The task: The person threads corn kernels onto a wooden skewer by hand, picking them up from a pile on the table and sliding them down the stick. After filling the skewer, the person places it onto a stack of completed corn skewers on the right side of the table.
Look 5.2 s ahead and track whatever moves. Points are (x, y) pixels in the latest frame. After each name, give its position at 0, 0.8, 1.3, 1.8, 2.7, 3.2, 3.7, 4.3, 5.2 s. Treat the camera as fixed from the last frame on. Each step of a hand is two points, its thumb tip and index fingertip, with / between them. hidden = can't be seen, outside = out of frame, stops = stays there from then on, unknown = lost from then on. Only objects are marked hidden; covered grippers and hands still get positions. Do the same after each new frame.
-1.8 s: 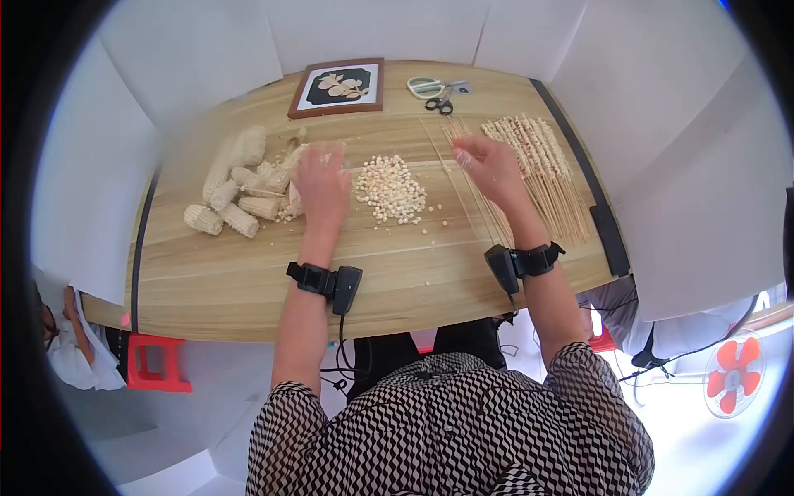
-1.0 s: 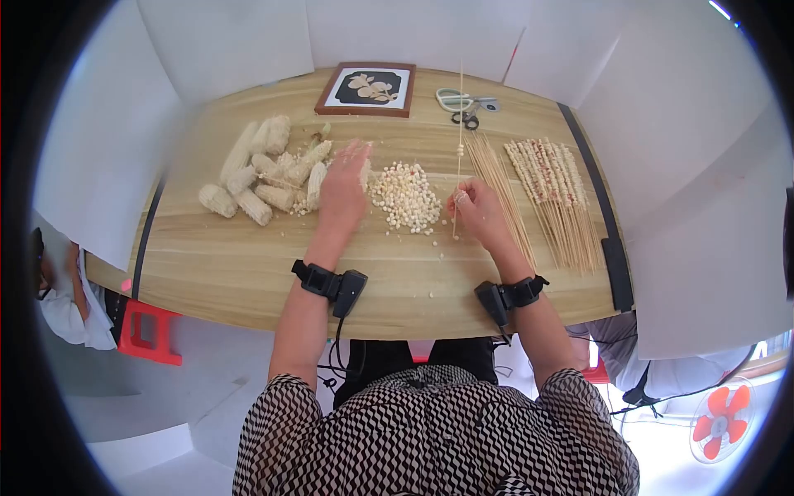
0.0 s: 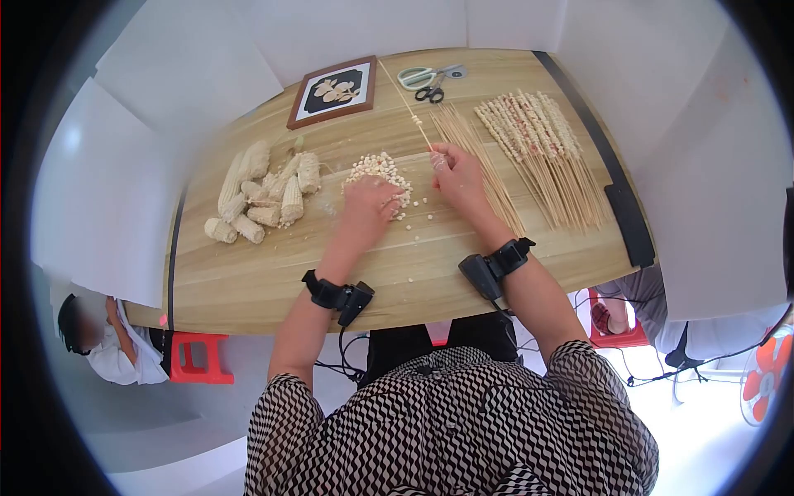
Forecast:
wooden skewer with corn kernels: (417, 122) (348, 154) (326, 182) (326, 183) (330, 180) (339, 177) (348, 161) (396, 122) (343, 160)
left hand: (396, 204)/(398, 191) (318, 165)/(316, 159) (278, 169)/(275, 163) (278, 169)/(276, 163) (273, 167)/(285, 163) (292, 164)/(304, 158) (349, 168)/(363, 167) (406, 197)/(410, 187) (308, 162)/(309, 155)
right hand: (433, 156)/(431, 150) (399, 188)/(393, 180) (387, 210)/(372, 197) (393, 209)/(377, 196) (392, 206)/(377, 194) (393, 204)/(379, 191) (395, 194)/(383, 178) (425, 161)/(426, 154) (401, 192)/(392, 179)

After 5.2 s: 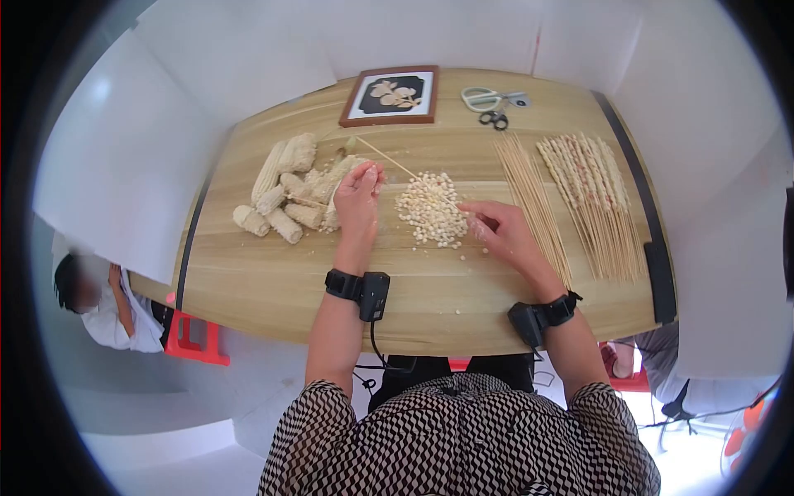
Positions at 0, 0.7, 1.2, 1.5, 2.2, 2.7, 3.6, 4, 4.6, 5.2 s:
wooden skewer with corn kernels: (416, 177) (401, 190) (401, 192) (402, 194) (406, 192) (419, 176) (459, 151) (455, 151) (401, 195) (401, 194)
left hand: (371, 169)/(372, 162) (342, 169)/(342, 161) (343, 166)/(342, 160) (333, 169)/(339, 162) (342, 166)/(353, 160) (421, 183)/(434, 183) (483, 251)/(485, 245) (478, 243)/(481, 236) (337, 167)/(338, 158) (339, 167)/(337, 159)
right hand: (472, 223)/(464, 207) (470, 231)/(458, 218) (469, 231)/(458, 220) (468, 233)/(458, 220) (469, 230)/(458, 218) (472, 223)/(462, 207) (492, 203)/(490, 191) (490, 205)/(486, 193) (466, 232)/(455, 220) (465, 231)/(456, 220)

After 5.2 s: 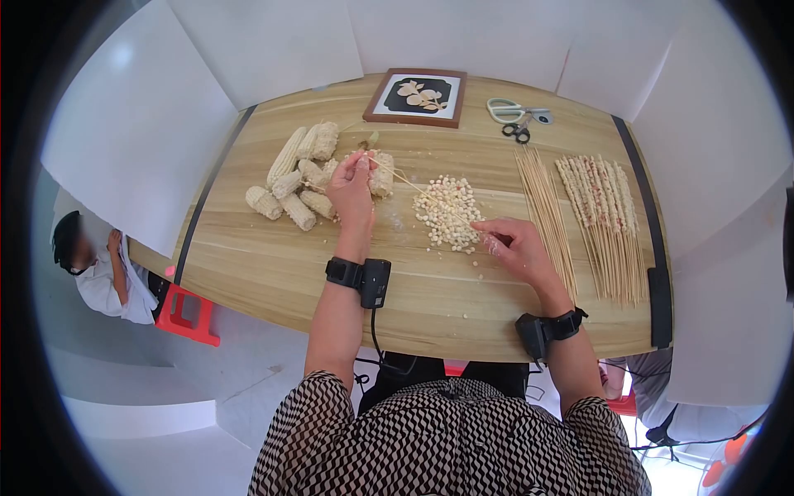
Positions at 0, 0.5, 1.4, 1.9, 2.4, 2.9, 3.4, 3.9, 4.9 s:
wooden skewer with corn kernels: (424, 193) (426, 191) (431, 194) (444, 178) (467, 169) (475, 167) (444, 178) (423, 193) (435, 195)
left hand: (364, 160)/(363, 151) (358, 158)/(359, 149) (367, 158)/(378, 158) (439, 185)/(451, 187) (452, 196)/(453, 194) (474, 267)/(477, 260) (388, 164)/(390, 158) (363, 161)/(364, 154) (384, 164)/(385, 159)
right hand: (483, 238)/(475, 226) (483, 237)/(475, 224) (485, 240)/(475, 225) (486, 231)/(480, 215) (500, 222)/(497, 206) (505, 219)/(501, 201) (493, 229)/(485, 213) (485, 239)/(476, 225) (485, 239)/(476, 224)

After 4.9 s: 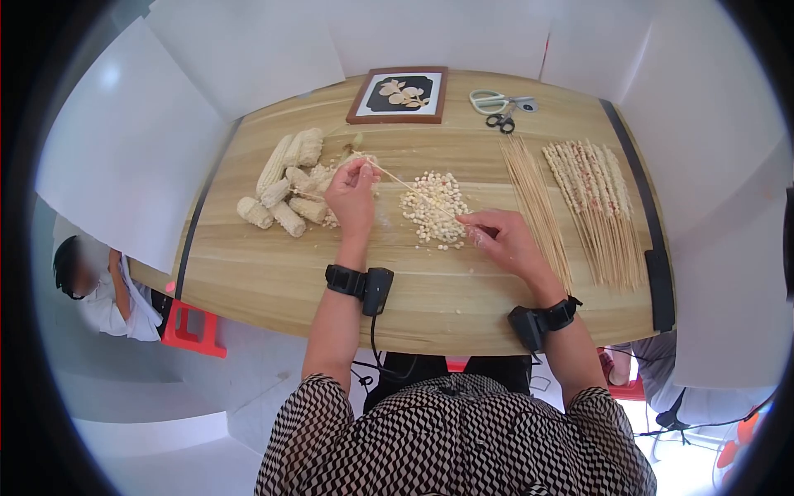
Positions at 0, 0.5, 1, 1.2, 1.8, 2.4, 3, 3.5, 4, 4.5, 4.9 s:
wooden skewer with corn kernels: (418, 192) (424, 176) (448, 165) (454, 163) stops
left hand: (366, 165)/(367, 160) (421, 184)/(423, 177) (442, 200)/(443, 189) (469, 262)/(472, 256) (468, 270)/(473, 264) (462, 311)/(464, 304) (463, 284)/(465, 278) (463, 251)/(481, 222) (413, 188)/(407, 160) (408, 187)/(413, 165) (402, 192)/(413, 181)
right hand: (471, 233)/(461, 219) (477, 224)/(469, 210) (486, 214)/(481, 196) stops

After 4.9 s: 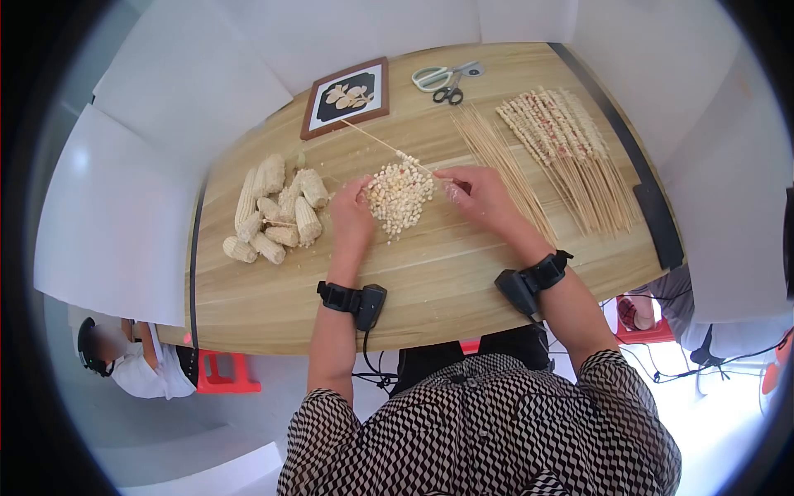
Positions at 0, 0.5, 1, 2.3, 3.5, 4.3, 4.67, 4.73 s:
wooden skewer with corn kernels: (398, 153) (393, 157) (379, 163) (367, 191) (380, 169) stops
left hand: (360, 193)/(368, 180) (373, 199)/(371, 191) (346, 182)/(344, 178) (312, 184)/(310, 177) (351, 191)/(349, 181) (358, 200)/(357, 197) (363, 203)/(361, 200) (357, 201)/(355, 198)
right hand: (448, 187)/(437, 173) (448, 191)/(436, 177) (443, 199)/(430, 184) (440, 216)/(425, 204) (440, 201)/(427, 188) stops

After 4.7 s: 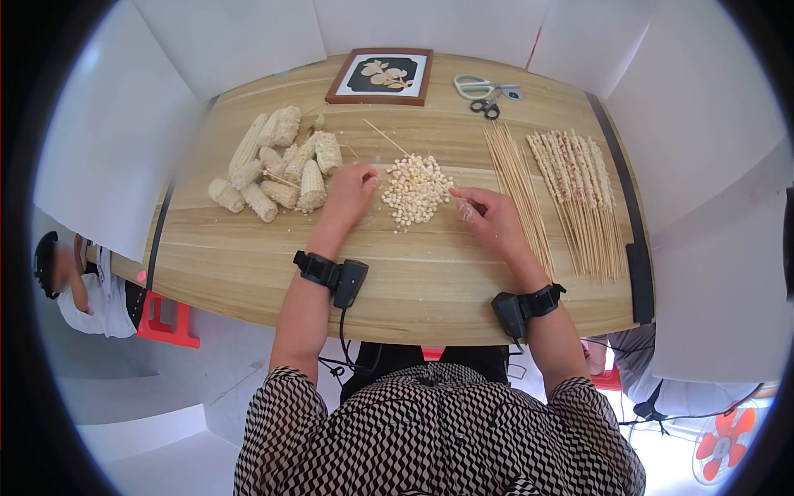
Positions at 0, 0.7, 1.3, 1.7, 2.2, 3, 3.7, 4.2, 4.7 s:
wooden skewer with corn kernels: (411, 159) (412, 159) (414, 157) (394, 174) stops
left hand: (373, 181)/(372, 177) (363, 165)/(364, 160) (386, 171)/(385, 165) (340, 150)/(339, 143) (331, 148)/(329, 142) (327, 148)/(329, 144) (326, 146)/(322, 142) (328, 146)/(325, 141) (334, 147)/(333, 143)
right hand: (461, 207)/(453, 192) (462, 208)/(454, 192) (463, 207)/(455, 192) (455, 216)/(445, 202) stops

